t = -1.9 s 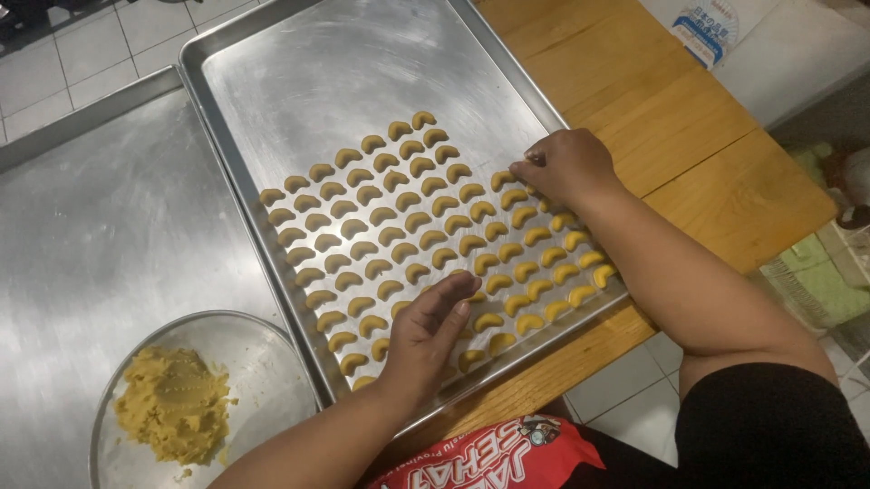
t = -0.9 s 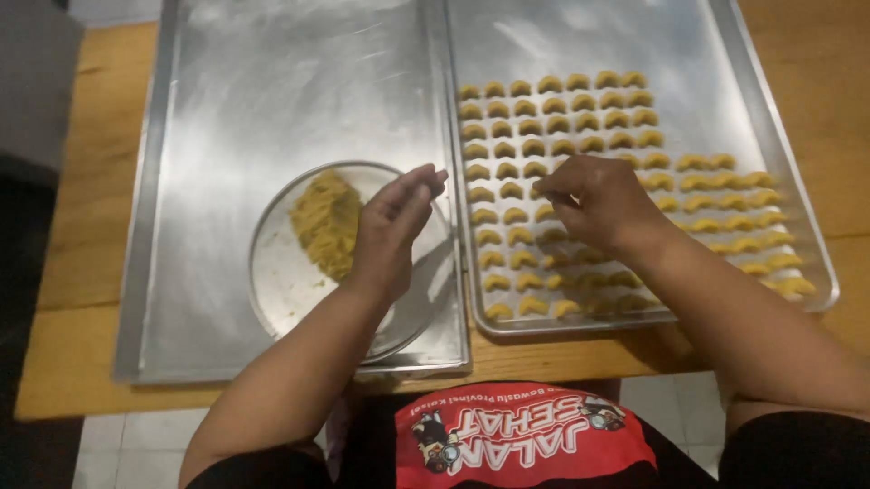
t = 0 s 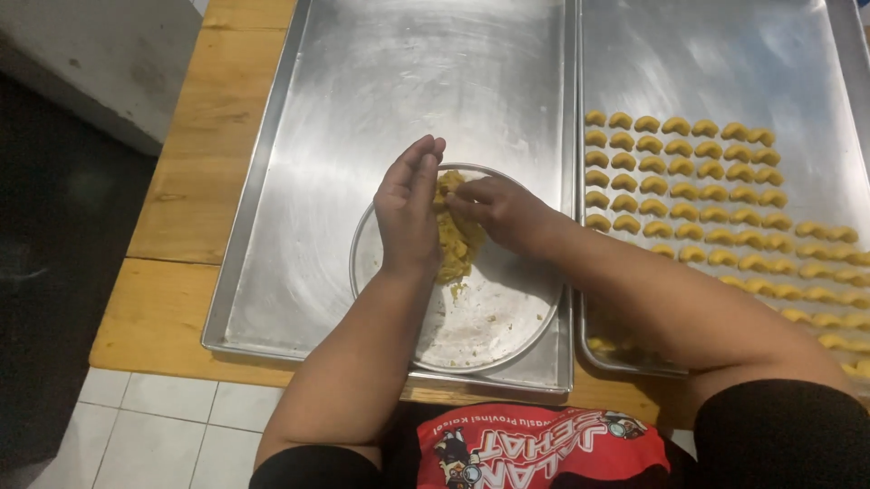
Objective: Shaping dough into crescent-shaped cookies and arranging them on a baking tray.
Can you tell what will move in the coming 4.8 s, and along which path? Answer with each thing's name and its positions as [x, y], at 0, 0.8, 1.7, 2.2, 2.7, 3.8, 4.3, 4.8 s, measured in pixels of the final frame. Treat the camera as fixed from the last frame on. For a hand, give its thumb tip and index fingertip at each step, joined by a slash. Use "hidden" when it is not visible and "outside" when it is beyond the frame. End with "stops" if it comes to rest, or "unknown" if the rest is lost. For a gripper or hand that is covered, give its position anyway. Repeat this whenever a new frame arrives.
small yellow cookie dough piece: hidden [480, 242] [450, 222] [473, 231] hidden hidden hidden [538, 272]
left hand: [434, 160]/[433, 139] [468, 179]/[526, 184] [365, 169]/[487, 141] [414, 174]/[500, 156] [444, 192]/[548, 188] [457, 196]/[555, 201] [463, 201]/[578, 217] [454, 201]/[584, 211]
right hand: [461, 212]/[448, 203] [486, 249]/[481, 235] [478, 250]/[480, 244] [496, 235]/[494, 231] [507, 241]/[493, 170] [487, 328]/[502, 214] [504, 309]/[536, 197] [507, 277]/[546, 176]

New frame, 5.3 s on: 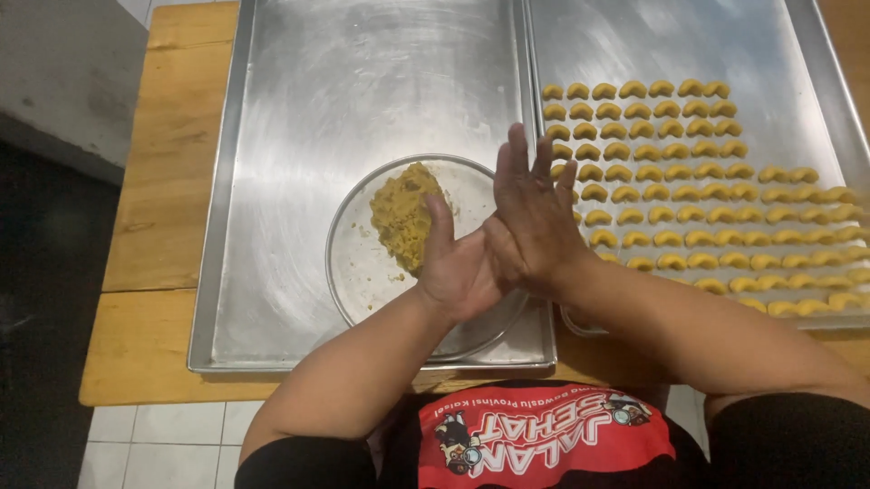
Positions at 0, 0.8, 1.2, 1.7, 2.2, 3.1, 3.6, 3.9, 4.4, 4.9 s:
left hand: [412, 196]/[545, 184] [418, 198]/[523, 190] [428, 201]/[522, 200] [422, 202]/[522, 196] [424, 197]/[514, 214] [425, 192]/[496, 184] [407, 190]/[529, 183] [428, 199]/[515, 187] [409, 193]/[527, 186] [398, 205]/[498, 178]
right hand: [489, 216]/[500, 147] [478, 269]/[477, 208] [462, 293]/[458, 226] [476, 278]/[470, 211] [500, 213]/[497, 152] [472, 264]/[472, 198] [486, 239]/[495, 173] [443, 302]/[438, 222] [476, 241]/[480, 155] [473, 255]/[490, 178]

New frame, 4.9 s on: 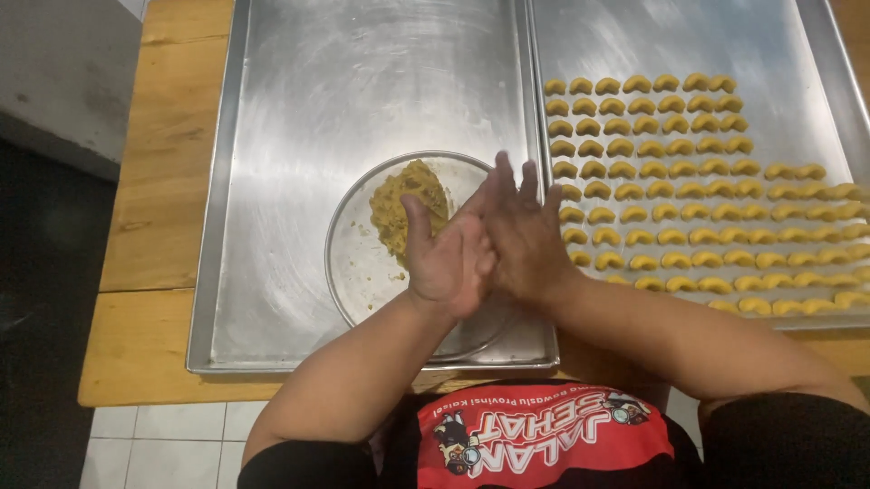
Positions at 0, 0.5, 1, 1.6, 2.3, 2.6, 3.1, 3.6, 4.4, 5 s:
left hand: [396, 203]/[499, 176] [406, 198]/[522, 181] [405, 191]/[536, 170] [430, 187]/[527, 199] [407, 195]/[497, 188] [418, 203]/[530, 175] [430, 194]/[496, 168] [428, 193]/[510, 174] [406, 215]/[529, 156] [415, 226]/[513, 162]
right hand: [473, 255]/[490, 176] [481, 266]/[497, 180] [492, 239]/[503, 163] [474, 227]/[489, 141] [450, 324]/[451, 216] [458, 275]/[470, 172] [462, 285]/[471, 178] [452, 340]/[457, 210] [482, 268]/[511, 145] [460, 337]/[470, 210]

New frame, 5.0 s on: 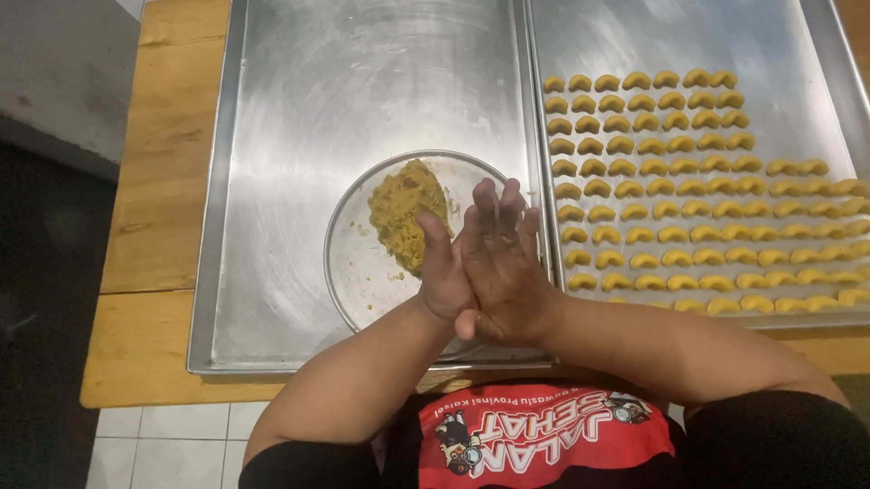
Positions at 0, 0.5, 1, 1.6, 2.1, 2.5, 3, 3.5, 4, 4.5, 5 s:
small yellow cookie dough piece: hidden hidden [483, 248] [494, 247] [504, 241] [505, 243] [560, 262] [753, 229] [830, 163] [822, 164] [819, 165]
left hand: [413, 228]/[511, 163] [423, 218]/[520, 176] [401, 199]/[506, 178] [444, 207]/[483, 168] [472, 226]/[487, 176] [473, 227]/[482, 177] [520, 246]/[522, 191] [763, 236]/[718, 195] [792, 261]/[769, 224] [763, 257]/[757, 224] [761, 246]/[744, 219]
right hand: [460, 339]/[470, 212] [458, 288]/[484, 171] [499, 236]/[497, 188] [502, 255]/[494, 236] [507, 245]/[501, 227] [508, 248]/[500, 230] [568, 266]/[561, 251] [761, 239]/[769, 219] [848, 162]/[844, 152] [836, 162]/[829, 158] [832, 147]/[824, 152]

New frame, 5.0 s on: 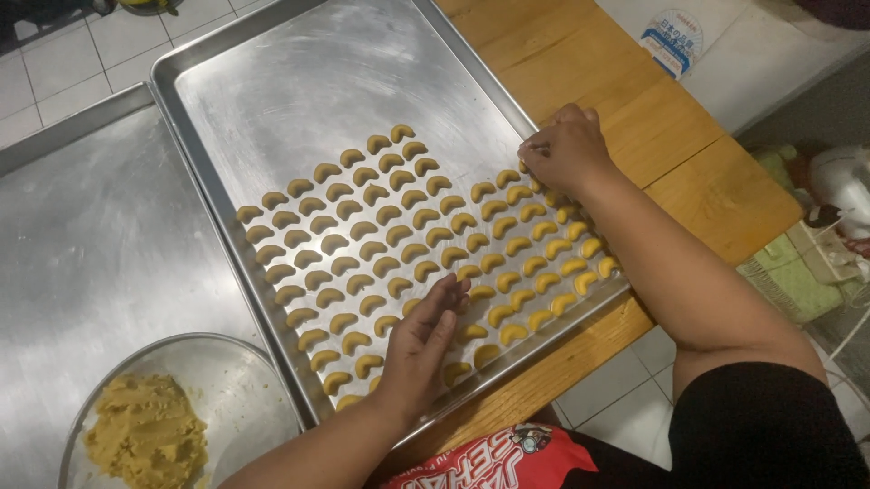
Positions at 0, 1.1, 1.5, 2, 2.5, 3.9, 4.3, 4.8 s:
small yellow dough lump: hidden hidden hidden hidden [180, 450] [100, 475] [77, 472] [127, 466]
left hand: [451, 316]/[450, 276] [145, 436]/[154, 380] outside/[28, 401] outside/[15, 412] outside/[25, 402] outside/[82, 367] outside/[36, 383] outside/[94, 366]
right hand: [521, 149]/[523, 150] [300, 374]/[277, 371] [215, 433]/[207, 436] [199, 450]/[175, 445] [186, 459]/[179, 450] [160, 430]/[145, 443] [215, 414]/[210, 401] [126, 488]/outside

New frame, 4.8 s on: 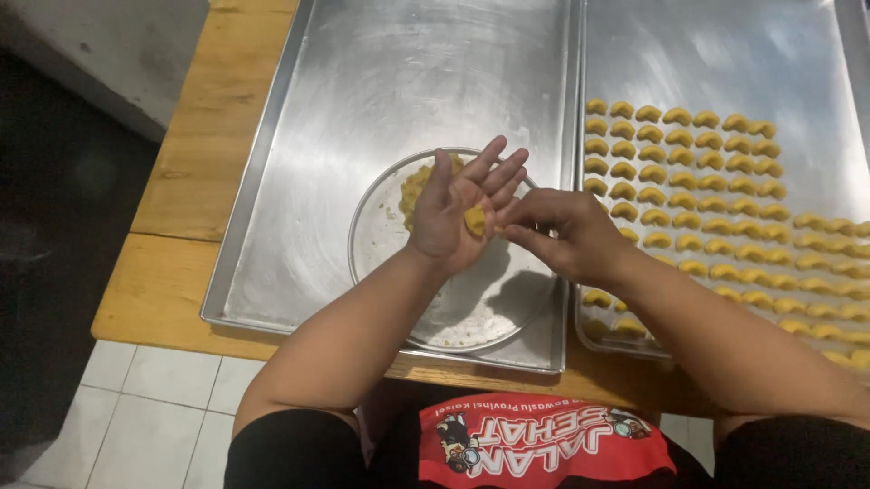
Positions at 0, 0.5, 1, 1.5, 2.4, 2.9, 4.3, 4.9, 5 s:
left hand: [428, 151]/[503, 137] [495, 150]/[582, 156] [518, 299]/[509, 190] [498, 163]/[575, 159] [524, 164]/[588, 165] [529, 167]/[600, 175] [518, 170]/[580, 167] [507, 159]/[597, 180] [521, 171]/[607, 187]
right hand: [504, 231]/[500, 230] [554, 255]/[548, 140] [537, 222]/[548, 148] [531, 228]/[539, 167] [552, 187]/[555, 142] [536, 214]/[546, 162] [530, 246]/[532, 178] [544, 219]/[559, 154] [576, 193]/[597, 137]

